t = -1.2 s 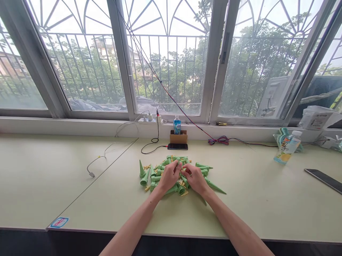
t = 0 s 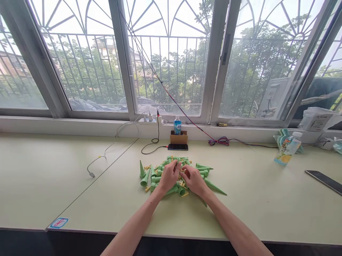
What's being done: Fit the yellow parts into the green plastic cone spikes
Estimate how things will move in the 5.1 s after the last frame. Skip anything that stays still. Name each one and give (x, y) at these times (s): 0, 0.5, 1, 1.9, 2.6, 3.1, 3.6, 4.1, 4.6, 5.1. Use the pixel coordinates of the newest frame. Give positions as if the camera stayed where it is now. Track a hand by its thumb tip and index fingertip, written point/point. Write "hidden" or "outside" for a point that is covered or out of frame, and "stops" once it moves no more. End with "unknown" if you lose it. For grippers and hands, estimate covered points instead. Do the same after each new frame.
right hand: (182, 172)/(182, 173) (183, 174)/(181, 174) (181, 175)/(180, 174) (183, 175)/(181, 174) (183, 175)/(182, 175) (182, 172)/(184, 178) (184, 169)/(186, 178) (185, 166)/(187, 175) (186, 167)/(190, 176) (185, 167)/(185, 171)

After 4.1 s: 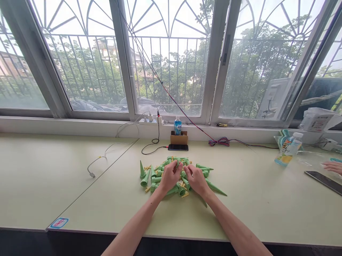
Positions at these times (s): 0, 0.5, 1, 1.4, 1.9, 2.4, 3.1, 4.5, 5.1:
right hand: (185, 167)/(187, 175) (186, 167)/(190, 176) (185, 168)/(186, 171) (183, 171)/(180, 168) (184, 171)/(182, 174) (184, 169)/(186, 177) (182, 173)/(179, 169) (183, 171)/(187, 179) (184, 170)/(190, 178)

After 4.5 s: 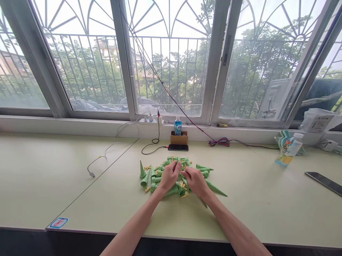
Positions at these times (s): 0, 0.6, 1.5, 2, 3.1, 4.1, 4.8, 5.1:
green plastic cone spike: (175, 166) (178, 168) (180, 168) (185, 172) (185, 174) (183, 172) (184, 167) (184, 167)
left hand: (181, 163)/(180, 171) (183, 166)/(179, 172) (184, 167)/(181, 173) (182, 166)/(189, 167) (186, 166)/(185, 166) (184, 163)/(182, 168) (187, 170)/(185, 165) (187, 170)/(186, 164)
right hand: (183, 171)/(187, 179) (184, 170)/(190, 179) (186, 168)/(189, 178) (189, 165)/(192, 174) (190, 164)/(190, 171) (187, 166)/(188, 171) (190, 164)/(193, 173) (190, 164)/(193, 174)

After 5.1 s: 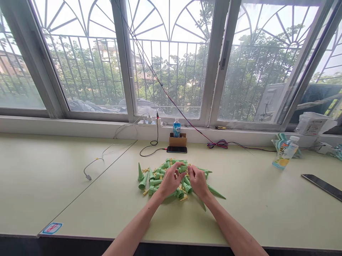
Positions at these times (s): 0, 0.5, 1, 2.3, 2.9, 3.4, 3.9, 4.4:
left hand: (185, 172)/(185, 166) (184, 168)/(182, 165) (178, 162)/(183, 181) (180, 165)/(185, 180) (184, 168)/(185, 171) (185, 171)/(188, 165) (187, 173)/(188, 166) (187, 174)/(189, 167)

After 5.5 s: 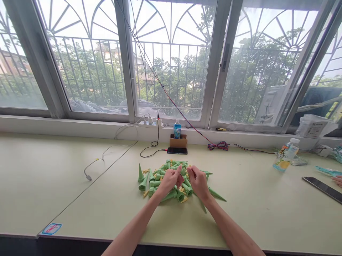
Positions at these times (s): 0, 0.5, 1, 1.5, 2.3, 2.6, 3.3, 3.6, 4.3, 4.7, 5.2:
green plastic cone spike: (183, 171) (184, 172) (184, 174) (185, 179) (185, 170) stops
left hand: (183, 166)/(183, 184) (184, 167)/(185, 183) (185, 168)/(183, 182) (186, 173)/(182, 180) (189, 176)/(185, 175) (188, 176)/(187, 173) (187, 174)/(189, 169) (186, 173)/(183, 170) (180, 164)/(180, 176) (182, 166)/(183, 177) (184, 169)/(185, 177)

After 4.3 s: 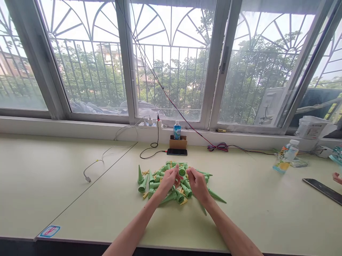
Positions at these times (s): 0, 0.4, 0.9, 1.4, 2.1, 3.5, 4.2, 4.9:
green plastic cone spike: (182, 171) (183, 172) (184, 172) (184, 169) (185, 171) (186, 177) (185, 171) (186, 179)
left hand: (180, 165)/(180, 178) (182, 168)/(183, 178) (184, 170)/(185, 179) (187, 175)/(189, 167) (187, 179)/(190, 167) (184, 181)/(192, 176) (183, 169)/(183, 169) (186, 171)/(185, 169)

